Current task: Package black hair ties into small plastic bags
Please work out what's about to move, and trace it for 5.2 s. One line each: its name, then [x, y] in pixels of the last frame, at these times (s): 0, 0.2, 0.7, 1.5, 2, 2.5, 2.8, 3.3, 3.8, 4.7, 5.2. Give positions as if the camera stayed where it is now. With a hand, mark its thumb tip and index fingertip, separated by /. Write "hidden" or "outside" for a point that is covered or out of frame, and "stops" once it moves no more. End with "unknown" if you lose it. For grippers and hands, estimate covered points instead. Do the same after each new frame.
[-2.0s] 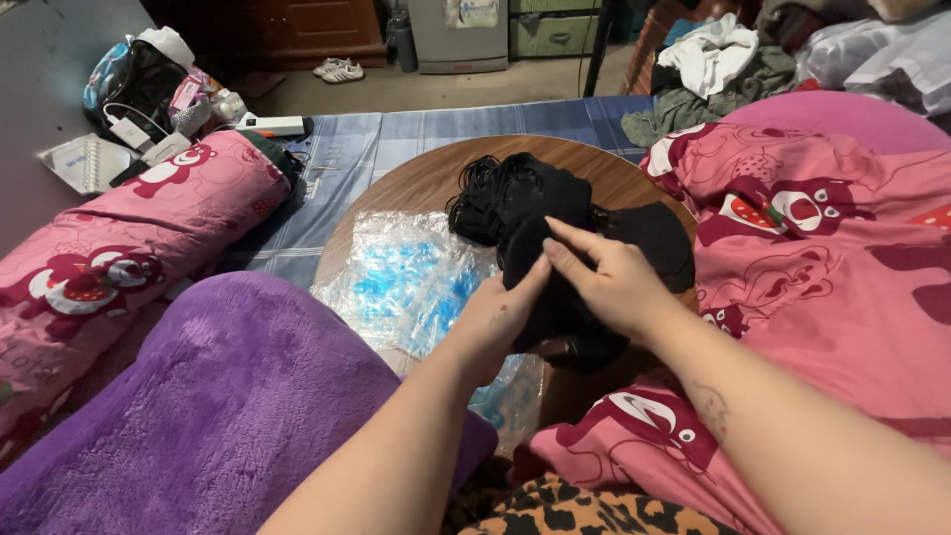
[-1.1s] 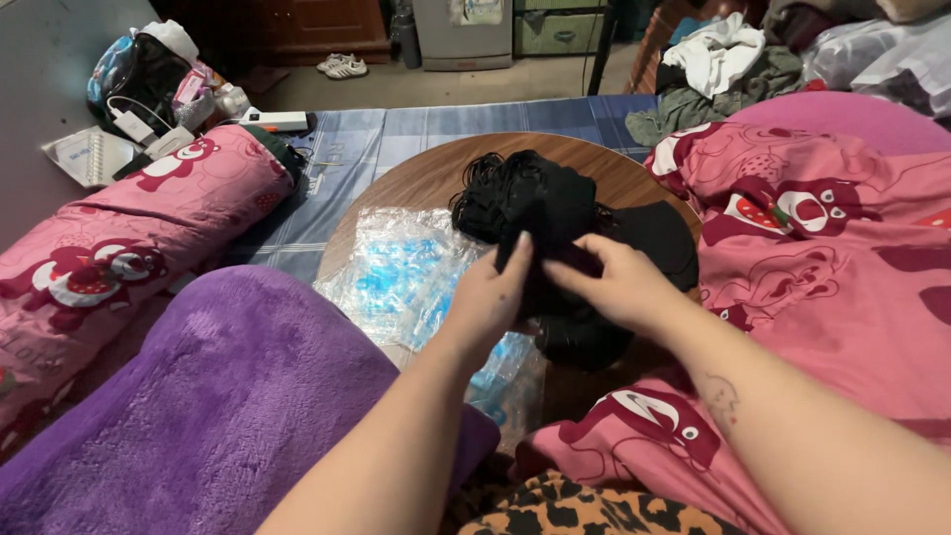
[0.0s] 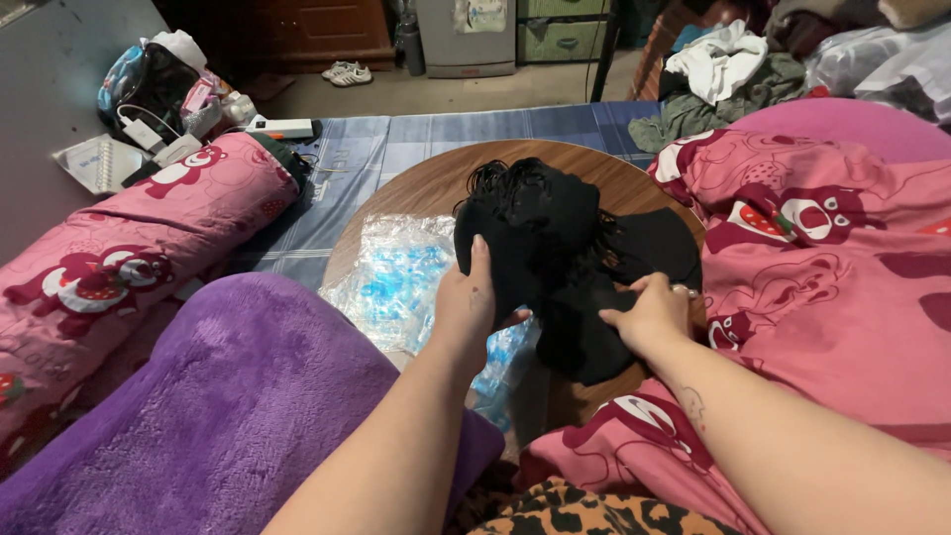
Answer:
stack of black fabric masks: [499, 260] [499, 258] [503, 248] [530, 267] [478, 246] [495, 253] [532, 284] [553, 283] stops
black fabric mask: [582, 327] [584, 323] [573, 288] [573, 282] [543, 246] [578, 234] [562, 273] hidden hidden hidden hidden
left hand: [477, 234]/[495, 258] [477, 236]/[498, 261] [489, 242]/[496, 251] [534, 262]/[527, 267] [472, 237]/[491, 264] [486, 220]/[505, 254] [484, 200]/[526, 259] [552, 234]/[557, 273] [555, 249]/[562, 282] [556, 251]/[568, 285] [567, 251]/[562, 281]
right hand: [604, 316]/[638, 293] [607, 304]/[630, 285] [573, 251]/[585, 233] [572, 261]/[600, 230] [584, 242]/[596, 233] [614, 207]/[619, 203] [578, 228]/[584, 214] [569, 235]/[570, 216] [563, 240]/[561, 218] [556, 248]/[561, 229] [561, 244]/[562, 228]

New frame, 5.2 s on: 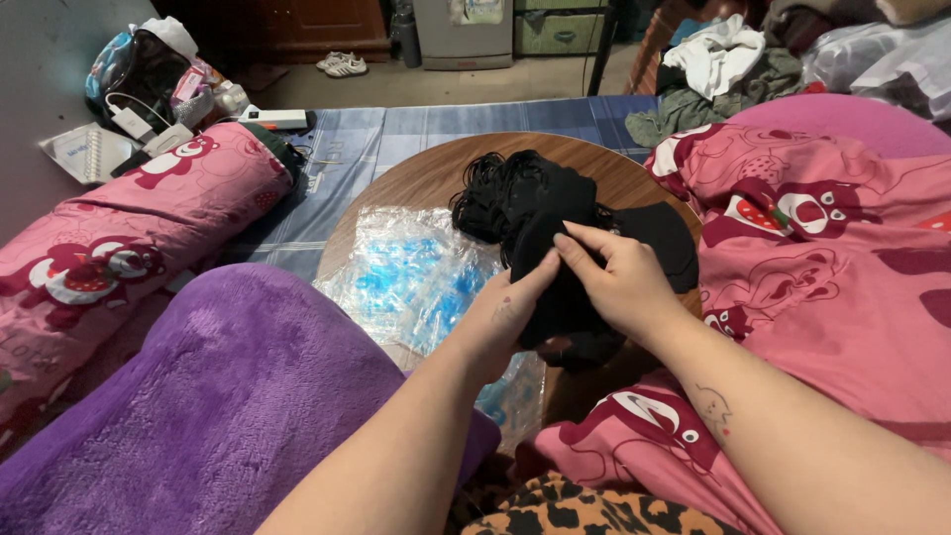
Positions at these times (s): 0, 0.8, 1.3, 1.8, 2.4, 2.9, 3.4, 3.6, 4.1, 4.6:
stack of black fabric masks: [550, 282] [546, 273] [545, 274] [500, 249] [501, 255] [501, 255] [506, 249] [537, 263] [529, 264] [478, 245]
black fabric mask: hidden hidden hidden [576, 326] [575, 325] [576, 317] [569, 291] [569, 293] [568, 289] [537, 246]
left hand: [566, 244]/[561, 275] [581, 282]/[576, 307] [561, 257]/[560, 284] [478, 220]/[494, 244] [487, 227]/[503, 255] [489, 230]/[506, 263] [499, 234]/[499, 248] [549, 276]/[545, 255] [536, 265]/[525, 272] [474, 228]/[491, 257]
right hand: [560, 238]/[560, 221] [540, 247]/[541, 252] [557, 243]/[562, 252] [565, 275]/[591, 266] [589, 319]/[617, 297] [593, 300]/[614, 286] [562, 257]/[575, 241] [546, 285]/[555, 272] [563, 278]/[586, 243] [576, 244]/[588, 236]

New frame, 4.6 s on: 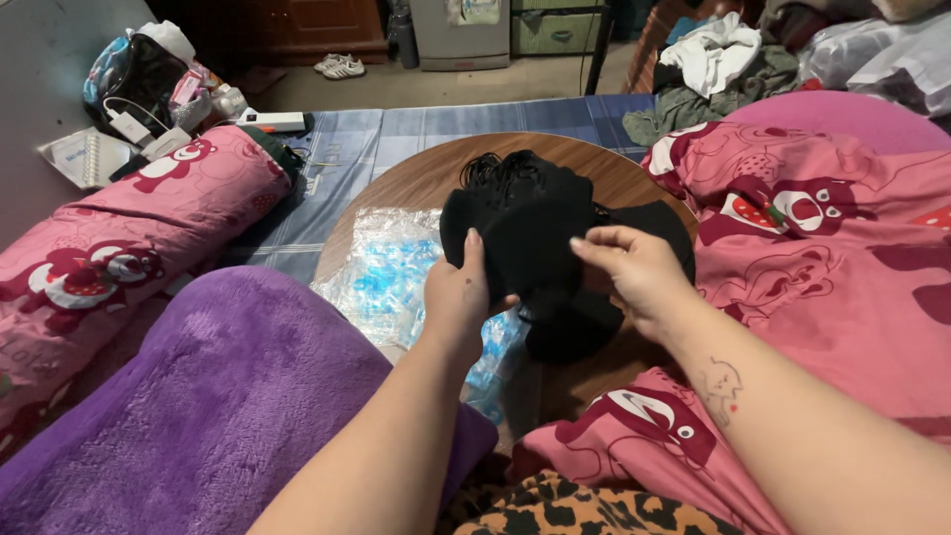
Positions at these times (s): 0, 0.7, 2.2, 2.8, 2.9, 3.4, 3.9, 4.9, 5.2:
stack of black fabric masks: [475, 245] [531, 277] [539, 270] [542, 276] [542, 276] [503, 254] [487, 252] [473, 245] [504, 245]
black fabric mask: [535, 245] [554, 266] hidden hidden hidden hidden hidden hidden hidden
black fabric mask: hidden hidden hidden hidden hidden [573, 320] [570, 313] [572, 265] [567, 294]
left hand: [471, 228]/[489, 257] [497, 207]/[540, 252] [562, 282]/[560, 298] [545, 244]/[550, 280] [545, 241]/[552, 280] [487, 215]/[499, 251] [473, 220]/[482, 253] [459, 220]/[475, 254] [512, 233]/[509, 256]
right hand: [573, 244]/[586, 235] [570, 229]/[571, 216] [530, 243]/[525, 235] [543, 249]/[540, 228] [543, 250]/[544, 230] [574, 258]/[579, 237] [574, 322]/[616, 297] [597, 239]/[612, 232] [553, 269]/[561, 253]

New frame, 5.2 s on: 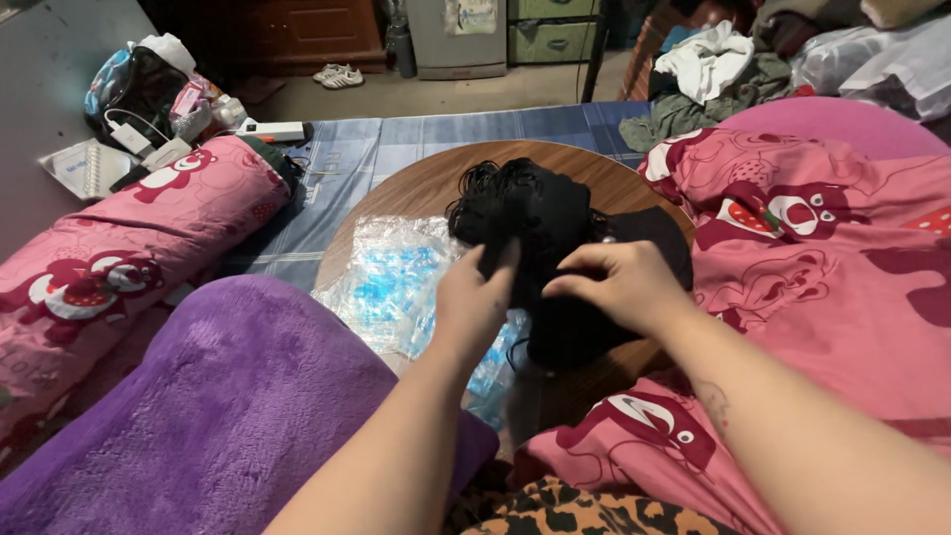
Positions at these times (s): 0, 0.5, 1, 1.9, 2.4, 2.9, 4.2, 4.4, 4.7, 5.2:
stack of black fabric masks: [502, 253] [531, 265] [476, 255] [529, 286] [544, 287] [541, 280] [548, 283] [549, 282] [549, 280] [543, 276]
black fabric mask: [565, 300] [567, 301] [536, 252] [553, 278] hidden hidden hidden hidden hidden hidden
left hand: [510, 241]/[507, 263] [541, 288]/[533, 296] [483, 236]/[492, 265] [486, 218]/[531, 257] [547, 244]/[552, 280] [573, 290]/[564, 304] [579, 306]/[564, 318] [569, 309]/[559, 316] [570, 312]/[560, 311] [548, 260]/[545, 289]
right hand: [551, 276]/[558, 260] [556, 292]/[567, 271] [561, 259]/[576, 249] [560, 243]/[561, 225] [560, 250]/[558, 234] [531, 258]/[534, 245] [556, 245]/[548, 239] [558, 242]/[548, 238] [560, 239]/[551, 234] [556, 251]/[564, 270]

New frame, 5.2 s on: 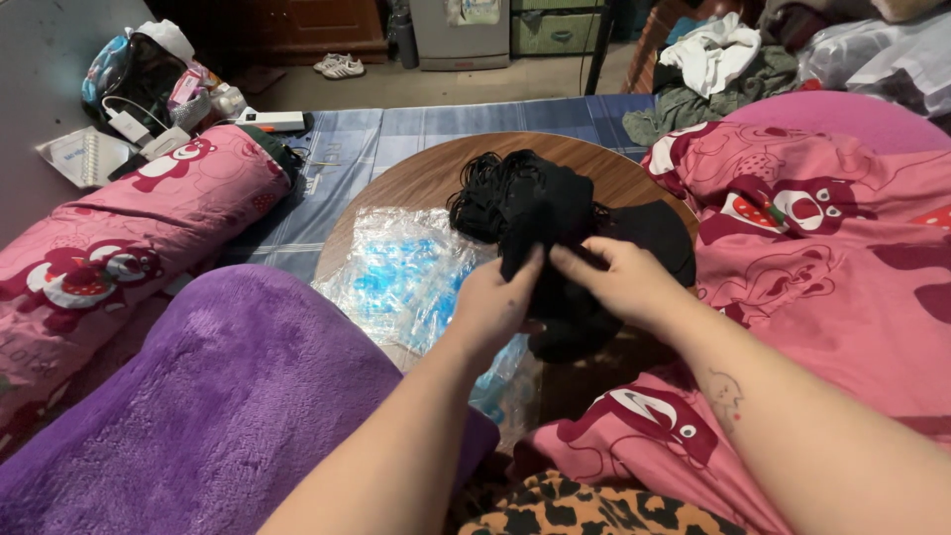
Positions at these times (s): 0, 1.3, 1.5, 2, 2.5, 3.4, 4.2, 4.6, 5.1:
stack of black fabric masks: [544, 267] [496, 245] [494, 243] [508, 247] [533, 257] [485, 238] [535, 280] [551, 280] [555, 281]
black fabric mask: [574, 333] [572, 299] [573, 295] [568, 295] [569, 293] [544, 247] [559, 271] hidden hidden
left hand: [549, 251]/[546, 281] [490, 229]/[499, 258] [491, 229]/[497, 256] [521, 249]/[513, 261] [549, 271]/[532, 288] [486, 224]/[502, 255] [510, 206]/[533, 266] [501, 207]/[544, 260] [561, 239]/[558, 277]
right hand: [557, 242]/[565, 262] [595, 294]/[613, 272] [602, 279]/[620, 261] [561, 273]/[573, 196] [562, 277]/[574, 185] [574, 237]/[599, 229] [568, 226]/[569, 212] [569, 229]/[566, 216] [563, 223]/[566, 197]

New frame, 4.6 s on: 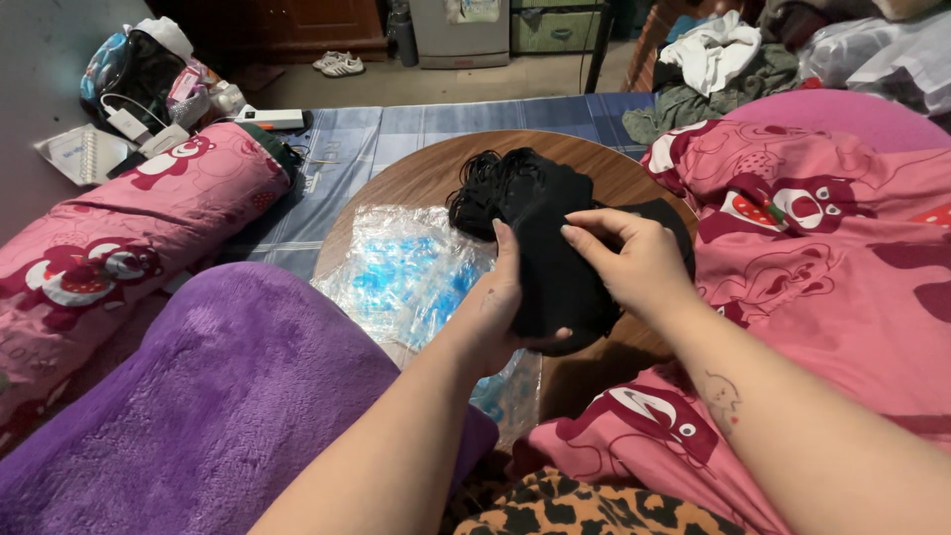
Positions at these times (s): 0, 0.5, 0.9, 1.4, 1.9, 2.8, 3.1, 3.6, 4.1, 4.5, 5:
stack of black fabric masks: [553, 279] [557, 280] [544, 275] [542, 267] [549, 270] [505, 243] [503, 248] [503, 248] [472, 228] [530, 245] [514, 240]
black fabric mask: hidden hidden hidden hidden hidden [570, 315] [568, 310] [568, 301] [586, 266] [581, 273] [569, 231]
left hand: [503, 206]/[546, 259] [563, 238]/[559, 276] [569, 274]/[559, 293] [560, 289]/[550, 267] [565, 293]/[565, 292] [497, 217]/[503, 241] [491, 219]/[496, 249] [493, 224]/[494, 253] [475, 230]/[484, 250] [547, 267]/[546, 272] [532, 243]/[531, 258]
right hand: [570, 228]/[568, 215] [565, 222]/[567, 196] [539, 236]/[554, 179] [540, 235]/[541, 224] [543, 233]/[545, 218] [586, 246]/[599, 248] [581, 321]/[619, 294] [591, 316]/[613, 302] [619, 205]/[628, 203] [564, 240]/[563, 228] [591, 209]/[613, 208]

